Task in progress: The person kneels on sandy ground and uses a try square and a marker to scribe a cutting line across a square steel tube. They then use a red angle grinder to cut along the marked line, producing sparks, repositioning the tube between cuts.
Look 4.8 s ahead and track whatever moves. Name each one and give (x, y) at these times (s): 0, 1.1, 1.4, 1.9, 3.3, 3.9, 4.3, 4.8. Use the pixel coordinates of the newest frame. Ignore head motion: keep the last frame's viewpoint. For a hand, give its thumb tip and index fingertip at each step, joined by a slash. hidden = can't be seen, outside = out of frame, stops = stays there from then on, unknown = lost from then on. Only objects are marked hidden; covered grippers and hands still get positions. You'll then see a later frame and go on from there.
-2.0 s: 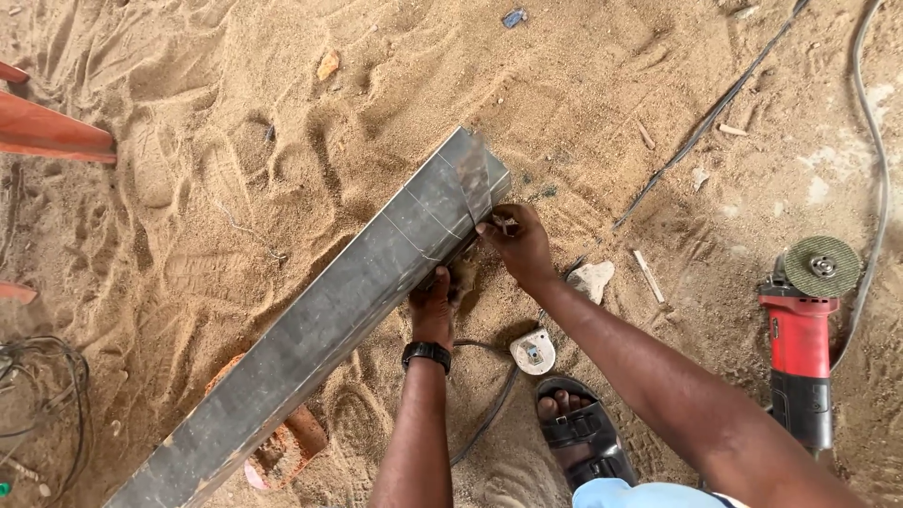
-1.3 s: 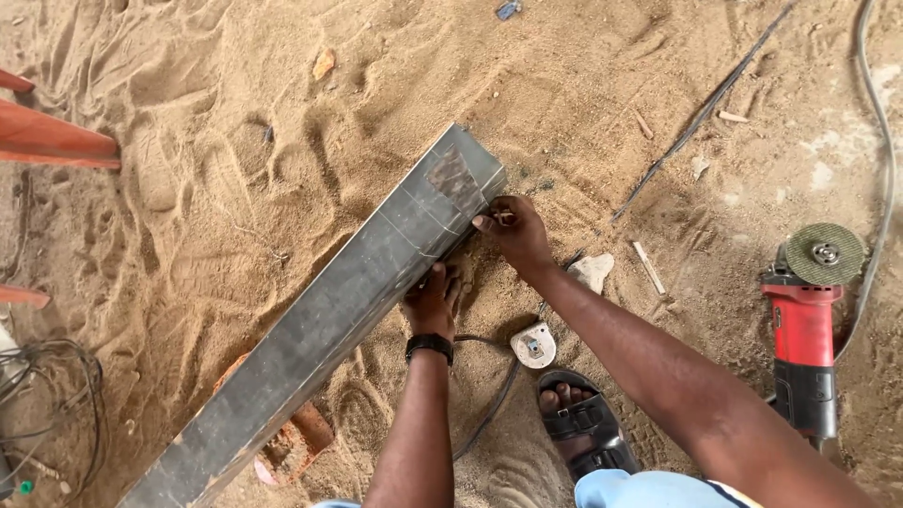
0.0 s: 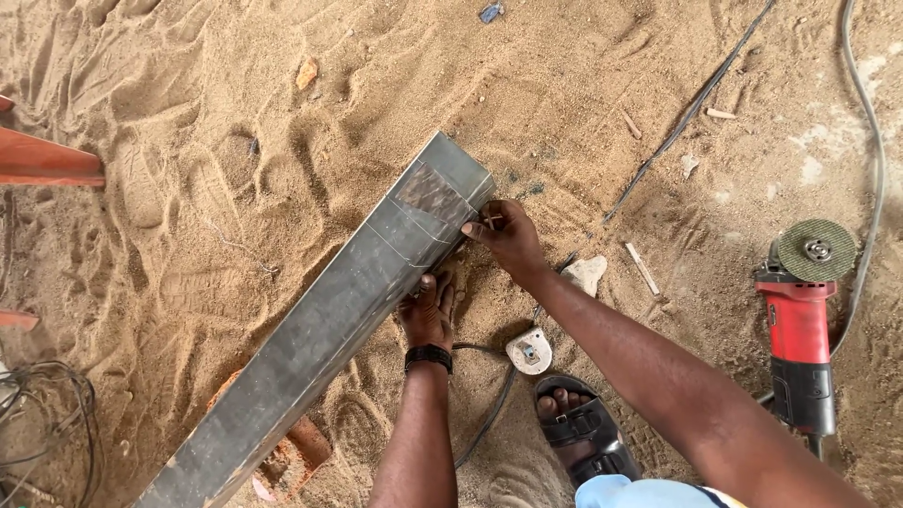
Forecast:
metal try square: (451, 219) (453, 213) (453, 211) (453, 203) (451, 211) (459, 201) (517, 201) (636, 225)
white chalk marker: (491, 222) (480, 212) (477, 208) (483, 197) (478, 212) (505, 176) (566, 250) hidden
left hand: (431, 275)/(426, 271) (430, 274)/(426, 272) (429, 273)/(426, 270) (428, 271)/(422, 267) (427, 274)/(423, 270) (433, 273)/(431, 269) (495, 311)/(498, 312) (628, 276)/(616, 245)
right hand: (466, 228)/(477, 219) (484, 220)/(482, 218) (481, 217)/(481, 213) (489, 207)/(490, 201) (481, 220)/(478, 219) (515, 192)/(510, 184) (556, 258)/(564, 234) (665, 185)/(658, 187)

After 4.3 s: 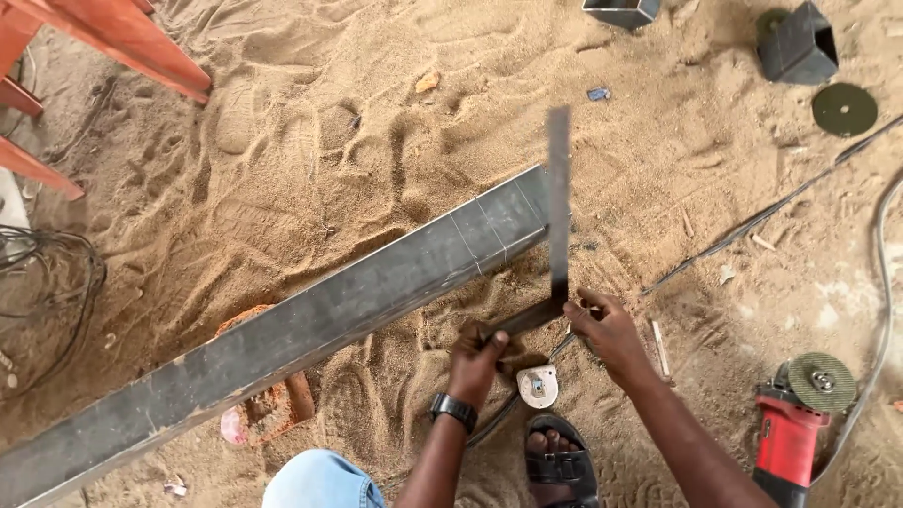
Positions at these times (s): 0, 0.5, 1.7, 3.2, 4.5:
metal try square: (559, 247) (652, 308) (795, 205) stops
white chalk marker: (581, 305) hidden (800, 276) (800, 276) hidden
red angle grinder: (787, 442) (787, 442) (787, 442) (595, 275) (526, 251)
left hand: (500, 331)/(502, 334) (632, 338)/(628, 313) (483, 385)/(496, 396) (557, 407)/(558, 339) (530, 252)/(561, 235)
right hand: (571, 308)/(581, 295) (681, 285)/(673, 288) (806, 443)/(863, 454) (586, 276)/(584, 266) (566, 252)/(592, 255)

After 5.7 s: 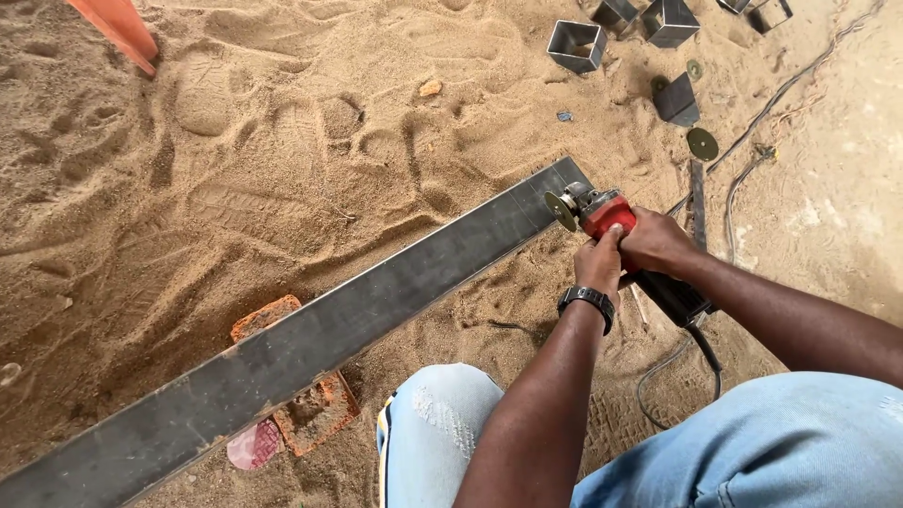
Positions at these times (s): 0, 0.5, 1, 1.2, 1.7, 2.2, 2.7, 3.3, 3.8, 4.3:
red angle grinder: (621, 230) (621, 227) (620, 224) (620, 221) (616, 220) (613, 212) (609, 209) (603, 204) (597, 195) (595, 189)
left hand: (616, 228)/(619, 231) (616, 227)/(618, 231) (613, 226)/(618, 229) (614, 222)/(621, 227) (609, 218)/(614, 225) (606, 213)/(609, 221) (603, 209)/(606, 220) (596, 201)/(597, 212) (590, 194)/(593, 200) (587, 186)/(589, 199)
right hand: (618, 237)/(628, 232) (626, 241)/(630, 233) (622, 236)/(629, 230) (619, 233)/(627, 227) (616, 232)/(623, 221) (613, 225)/(622, 216) (611, 219)/(619, 217) (603, 217)/(610, 213) (594, 207)/(603, 202) (591, 200)/(598, 196)

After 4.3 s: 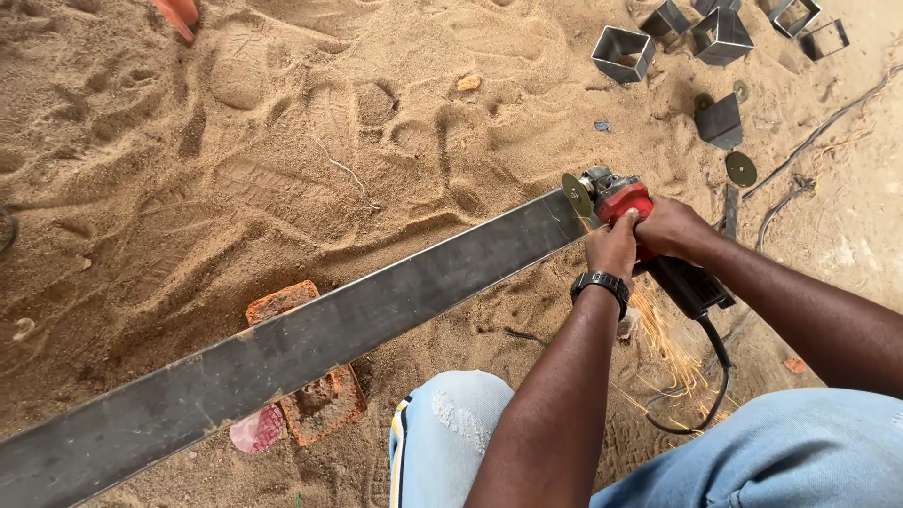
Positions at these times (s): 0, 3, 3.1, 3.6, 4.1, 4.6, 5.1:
red angle grinder: (635, 214) (660, 316) (654, 240) (680, 225) (674, 237) (668, 245) (661, 246)
right hand: (633, 226)/(640, 223) (642, 196)/(642, 166) (662, 216)/(642, 209) (659, 240)/(673, 232) (654, 260)/(682, 239) (653, 258)/(667, 250) (646, 260)/(659, 253)

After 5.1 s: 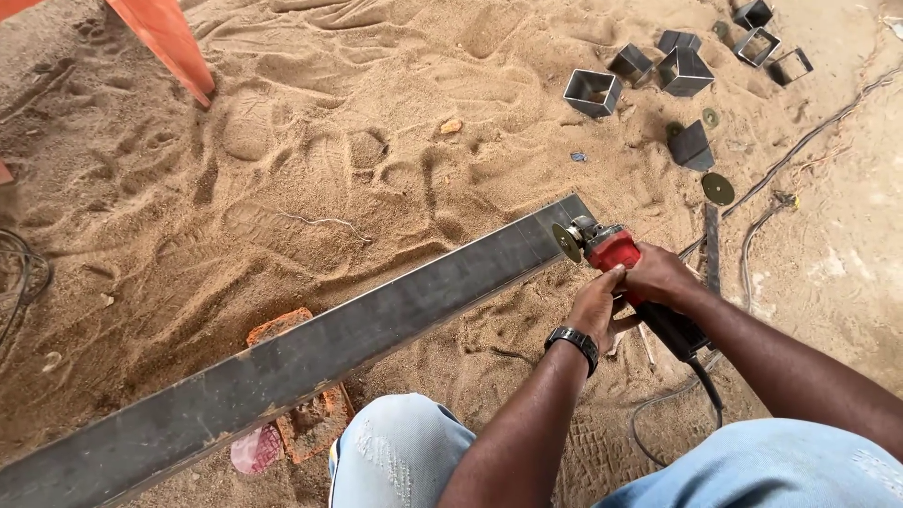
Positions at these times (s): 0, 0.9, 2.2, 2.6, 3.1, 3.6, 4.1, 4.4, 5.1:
left hand: (620, 271)/(629, 279) (617, 269)/(629, 277) (615, 271)/(628, 279) (614, 269)/(623, 279) (614, 266)/(625, 274) (613, 263)/(624, 272) (607, 258)/(620, 268) stops

